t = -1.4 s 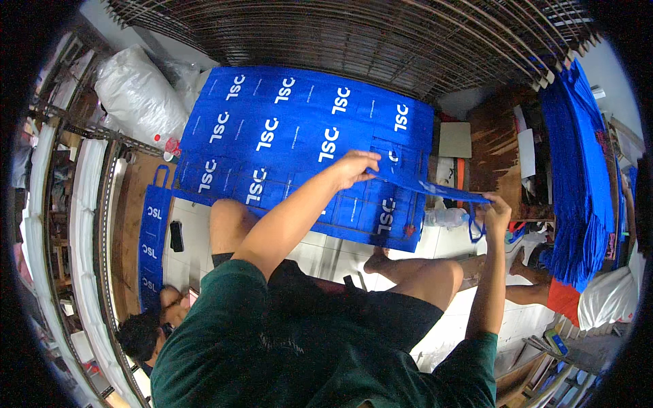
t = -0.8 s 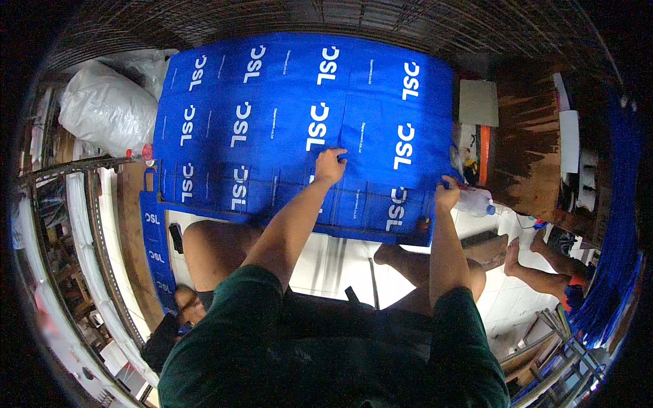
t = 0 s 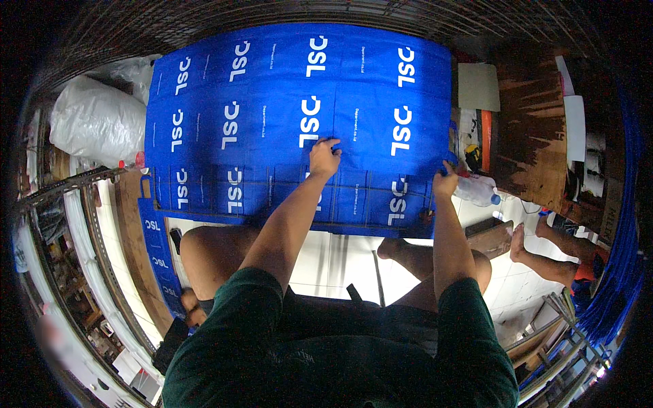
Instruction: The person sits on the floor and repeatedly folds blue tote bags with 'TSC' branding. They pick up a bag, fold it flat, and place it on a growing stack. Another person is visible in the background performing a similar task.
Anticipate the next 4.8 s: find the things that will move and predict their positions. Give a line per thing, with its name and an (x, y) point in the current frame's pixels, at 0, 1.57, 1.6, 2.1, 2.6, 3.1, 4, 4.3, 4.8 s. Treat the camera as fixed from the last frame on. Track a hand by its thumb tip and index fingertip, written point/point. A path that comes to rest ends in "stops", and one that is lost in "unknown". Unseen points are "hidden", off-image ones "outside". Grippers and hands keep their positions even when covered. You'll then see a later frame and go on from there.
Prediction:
blue tote bag with white logo: hidden hidden hidden hidden hidden hidden outside (306, 322) (130, 180)
left hand: (338, 153)/(338, 142) (349, 280)/(354, 239) (350, 293)/(356, 254) (326, 297)/(323, 266) (328, 291)/(326, 266) (329, 285)/(327, 263) (324, 347)/(399, 261) (218, 244)/(225, 227) (104, 208)/(108, 196)
right hand: (440, 173)/(444, 161) (399, 260)/(396, 242) (398, 269)/(396, 251) (596, 353)/(610, 334) unknown

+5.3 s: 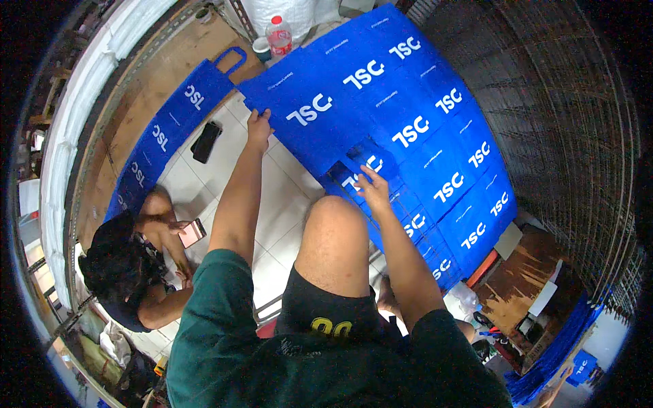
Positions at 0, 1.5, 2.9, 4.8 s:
left hand: (271, 108)/(269, 106) (270, 122)/(258, 115) (272, 168)/(260, 153) (546, 395)/(558, 378)
right hand: (360, 175)/(363, 167) (351, 187)/(361, 177) (544, 329)/(550, 326) (466, 357)/(442, 333)

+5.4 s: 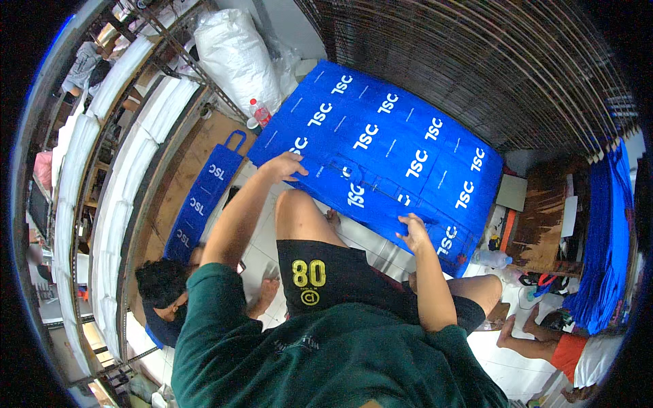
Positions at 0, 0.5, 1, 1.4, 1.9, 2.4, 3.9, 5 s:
blue tote bag with white logo: (352, 189) (349, 172) (343, 180) (342, 182) (342, 180) (341, 182) (402, 191) (402, 191)
bunch of blue tote bags: hidden hidden hidden hidden hidden hidden (609, 242) (636, 216)
left hand: (307, 174)/(304, 160) (301, 173)/(299, 160) (297, 178)/(296, 174) (297, 178)/(296, 173) (296, 179)/(295, 173) (296, 179)/(295, 174) (275, 175)/(269, 166) (363, 222)/(360, 213)
right hand: (400, 216)/(401, 211) (382, 212)/(388, 213) (373, 219)/(378, 219) (374, 224)/(379, 222) (369, 222)/(376, 221) (369, 225)/(376, 224) (600, 218)/(609, 215) unknown

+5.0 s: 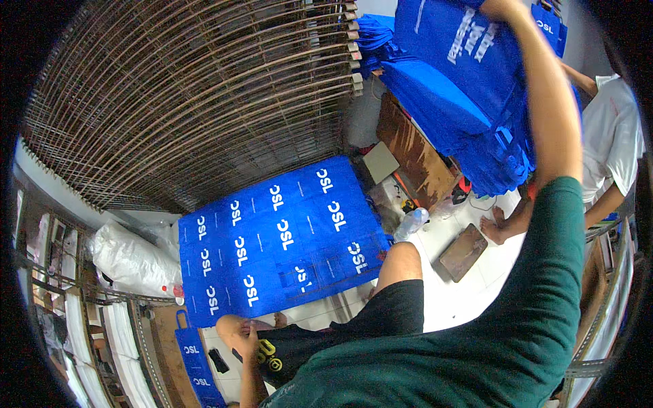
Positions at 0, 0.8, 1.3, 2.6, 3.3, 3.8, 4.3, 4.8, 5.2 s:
bunch of blue tote bags: (469, 51) (553, 64) (541, 94) (554, 94) hidden hidden hidden hidden hidden
bunch of blue tote bags: hidden (484, 96) (484, 96) (578, 47) (541, 95) (532, 84) stops
blue tote bag with white logo: hidden hidden hidden hidden (563, 63) (561, 62) (525, 71) (352, 222) (319, 282)
left hand: (267, 311)/(260, 307) (259, 328)/(254, 323) (265, 326)/(257, 318) (467, 153)/(435, 121) (430, 232)/(414, 191) (324, 303)/(309, 291) (333, 288)/(321, 275) (290, 274)/(344, 268) (284, 299)/(290, 287)
right hand: (526, 8)/outside (546, 47)/(547, 45) (507, 73)/(518, 59) unknown

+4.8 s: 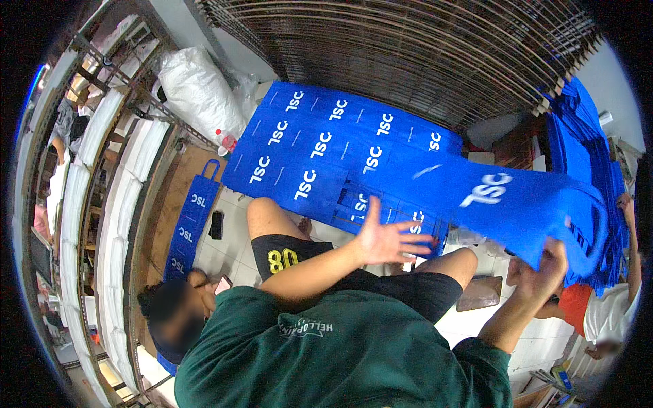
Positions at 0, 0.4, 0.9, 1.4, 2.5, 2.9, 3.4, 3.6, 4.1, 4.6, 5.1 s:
blue tote bag with white logo: (485, 194) (380, 221) (359, 198) stops
left hand: (372, 198)/(424, 224) (331, 216)/(341, 208) (314, 202)/(312, 193) (313, 213)/(312, 206) (311, 211)/(311, 207) (311, 209)/(311, 205) (326, 191)/(322, 183) (346, 181)/(342, 170) (354, 257)/(356, 242) (352, 257)/(350, 243) (367, 290)/(357, 284)
right hand: (550, 245)/(551, 225) (439, 234)/(439, 225) (398, 234)/(401, 231) (391, 242)/(395, 241) (391, 241)/(400, 239) (397, 240)/(403, 243) (409, 250)/(418, 256) (424, 246)/(428, 249) (435, 235)/(438, 228) (407, 247)/(414, 235) (406, 247)/(413, 235)

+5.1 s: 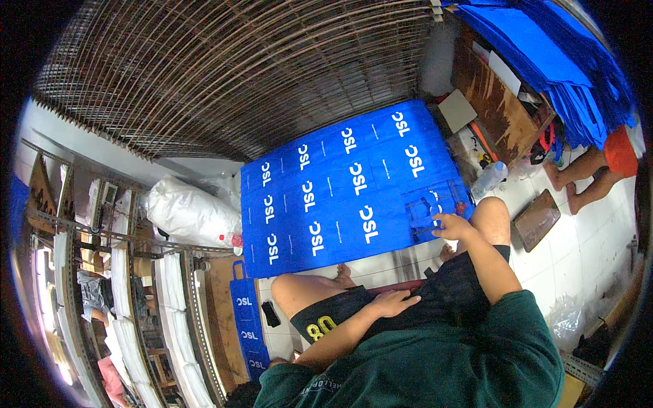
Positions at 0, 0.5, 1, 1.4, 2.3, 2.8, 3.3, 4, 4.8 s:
blue tote bag with white logo: hidden hidden hidden hidden (568, 28) (581, 24) (528, 69) (471, 206) (426, 178)
left hand: (419, 299)/(410, 297) (424, 296)/(408, 299) (422, 284)/(408, 288) (416, 282)/(407, 282) (385, 265)/(378, 274) (408, 243)/(401, 249) (362, 94)/(433, 101) (410, 231)/(411, 214) (395, 225)/(389, 204)
right hand: (435, 235)/(435, 219) (435, 235)/(436, 218) (431, 218)/(429, 205) (607, 82)/(601, 77) (602, 60)/(599, 55) unknown

